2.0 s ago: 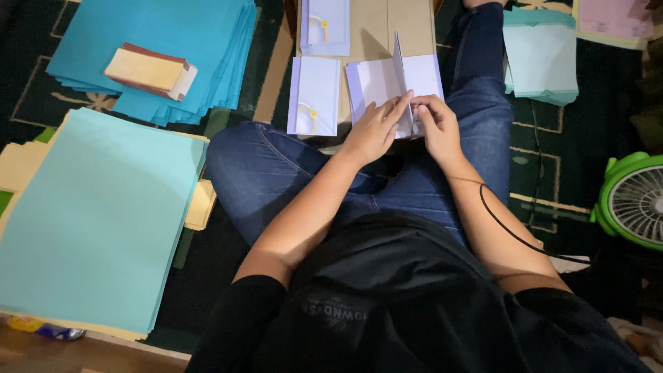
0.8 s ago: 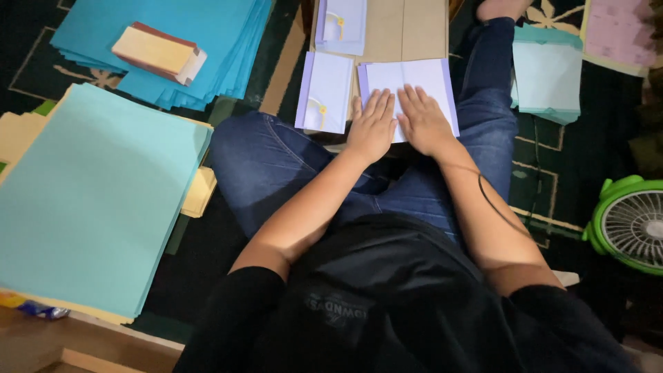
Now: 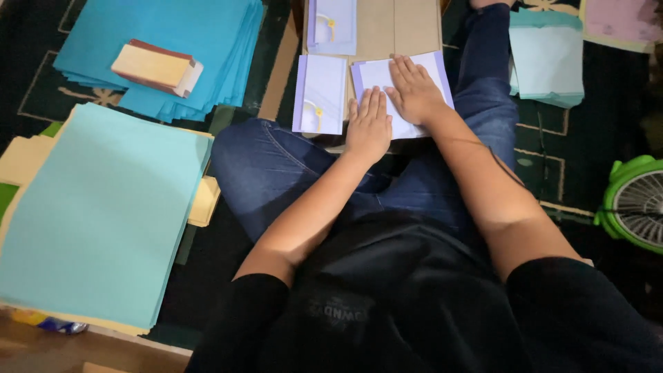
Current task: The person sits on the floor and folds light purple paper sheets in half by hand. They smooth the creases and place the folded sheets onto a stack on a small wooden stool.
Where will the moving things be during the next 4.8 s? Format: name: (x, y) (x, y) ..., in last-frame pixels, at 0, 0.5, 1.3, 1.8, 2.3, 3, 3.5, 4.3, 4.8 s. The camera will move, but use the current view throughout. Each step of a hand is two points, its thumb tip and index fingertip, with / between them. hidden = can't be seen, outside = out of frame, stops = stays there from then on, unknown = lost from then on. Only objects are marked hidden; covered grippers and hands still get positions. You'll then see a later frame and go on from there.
light purple paper sheet: (377, 98) (378, 98) (378, 98) (378, 90) (379, 93) (322, 92) stops
light purple paper sheet: hidden hidden hidden hidden hidden (406, 97) (404, 95) (400, 92) (381, 99)
left hand: (390, 117)/(382, 92) (407, 128)/(383, 94) (405, 138)/(396, 101) (390, 118)/(394, 108) (375, 122)/(388, 102) (336, 146)/(345, 109) (413, 116)/(409, 90) (416, 87)/(410, 93) (380, 108)/(370, 62)
right hand: (388, 88)/(392, 61) (395, 85)/(399, 61) (422, 95)/(418, 88) (421, 99)/(413, 92) (399, 105)/(403, 101) (433, 108)/(447, 92) (435, 104)/(454, 86) (418, 96)/(417, 92) (408, 120)/(404, 94)

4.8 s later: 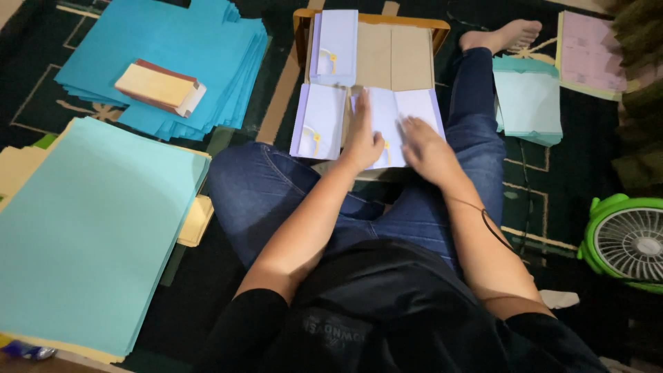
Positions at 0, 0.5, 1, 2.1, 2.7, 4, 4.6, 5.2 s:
light purple paper sheet: (377, 126) (373, 126) (372, 128) (373, 118) (321, 119) stops
left hand: (377, 135)/(369, 93) (377, 139)/(382, 118) (380, 138)/(377, 114) (368, 149)/(388, 127) (318, 154)/(333, 136) (409, 149)/(405, 123) (409, 149)/(399, 121) (404, 151)/(399, 125)
right hand: (403, 148)/(400, 124) (398, 116)/(386, 98) (387, 121)/(387, 100) (440, 121)/(435, 106) (410, 136)/(409, 122) (437, 144)/(443, 141) (427, 138)/(444, 134) (434, 130)/(443, 132)

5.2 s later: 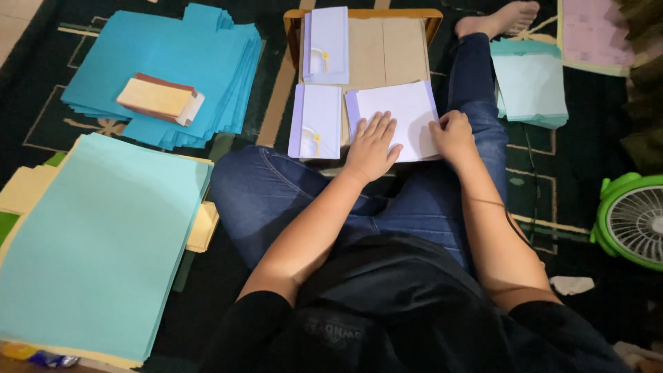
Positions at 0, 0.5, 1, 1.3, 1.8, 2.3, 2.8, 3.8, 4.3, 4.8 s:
light purple paper sheet: (394, 122) (368, 125) (367, 127) (368, 128) (368, 128) (370, 127) (318, 114) (320, 124) stops
left hand: (402, 146)/(395, 121) (389, 125)/(382, 93) (385, 135)/(377, 115) (385, 135)/(378, 115) (384, 135)/(377, 114) (402, 167)/(405, 141) (322, 135)/(328, 114) (410, 148)/(403, 121) (408, 144)/(400, 117) (401, 116)/(405, 117)
right hand: (432, 123)/(442, 124) (400, 147)/(390, 134) (394, 119)/(382, 99) (398, 130)/(385, 110) (396, 137)/(400, 114) (417, 127)/(431, 105) (417, 128)/(427, 108) (417, 128)/(428, 110) (423, 140)/(439, 129) (421, 119)/(405, 120)

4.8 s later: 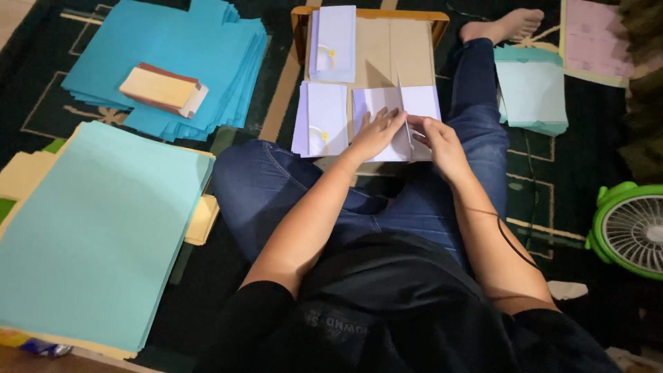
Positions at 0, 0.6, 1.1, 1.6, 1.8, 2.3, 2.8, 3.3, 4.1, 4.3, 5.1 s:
light purple paper sheet: (394, 120) (395, 118) (375, 122) (372, 125) (373, 125) (373, 125) (376, 124) (374, 117) (321, 120) stops
left hand: (405, 114)/(408, 116) (401, 127)/(401, 129) (389, 129)/(396, 103) (388, 129)/(380, 110) (389, 130)/(382, 110) (389, 133)/(383, 114) (408, 163)/(415, 147) (388, 140)/(401, 112) (403, 143)/(402, 119) (405, 147)/(405, 122) (403, 118)/(404, 120)
right hand: (425, 118)/(409, 118) (425, 128)/(418, 116) (410, 150)/(395, 132) (401, 124)/(392, 103) (406, 139)/(395, 118) (408, 141)/(399, 117) (420, 136)/(418, 111) (421, 135)/(416, 112) (417, 134)/(415, 115) (419, 136)/(428, 115) (423, 125)/(406, 127)

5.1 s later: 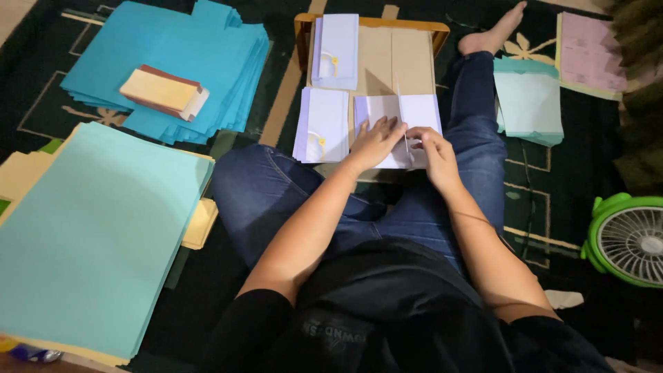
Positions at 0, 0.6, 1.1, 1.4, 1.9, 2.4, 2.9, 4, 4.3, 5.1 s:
light purple paper sheet: (395, 128) (389, 121) (388, 124) (380, 129) (372, 131) (372, 131) (376, 131) (380, 129) (375, 128) (325, 121)
left hand: (404, 124)/(405, 125) (399, 134)/(394, 131) (388, 119)/(390, 122) (373, 136)/(362, 94) (393, 144)/(389, 123) (392, 144)/(385, 122) (393, 143)/(389, 121) (404, 174)/(404, 162) (390, 162)/(401, 144) (301, 111)/(291, 117)
right hand: (424, 131)/(407, 132) (405, 150)/(402, 135) (406, 148)/(402, 133) (405, 147)/(402, 142) (396, 129)/(392, 109) (392, 121)/(387, 101) (401, 150)/(400, 126) (426, 144)/(414, 127) (419, 142)/(415, 130) (337, 134)/(357, 105)

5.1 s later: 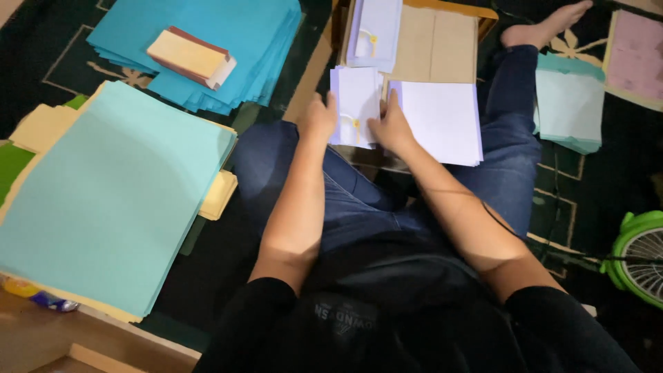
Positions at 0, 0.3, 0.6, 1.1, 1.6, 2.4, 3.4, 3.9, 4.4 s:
light purple paper sheet: (356, 106) (355, 101) (374, 81) (367, 83) (349, 106) stops
light purple paper sheet: (435, 121) (435, 121) (435, 121) (435, 121) (435, 121) (441, 124) (480, 108) (460, 109) (444, 116)
stack of folded purple sheets: (354, 107) (354, 102) (372, 81) (367, 81) (349, 107) stops
stack of unfolded purple sheets: (434, 123) (434, 123) (434, 123) (434, 123) (434, 123) (434, 123) (473, 110) (455, 110) (441, 118)
left hand: (333, 92)/(321, 97) (345, 107)/(331, 100) (351, 89)/(346, 79) (359, 102)/(344, 81) (344, 110)/(326, 108) (445, 152)/(444, 126) (450, 111)/(430, 85) (421, 97)/(411, 84) (442, 134)/(445, 115)
right hand: (369, 120)/(392, 92) (353, 128)/(374, 98) (375, 105)/(398, 75) (374, 102)/(381, 76) (462, 127)/(463, 118) (465, 124)/(467, 119) (482, 122)/(501, 112) (488, 106)/(494, 96) (473, 117)/(477, 108)

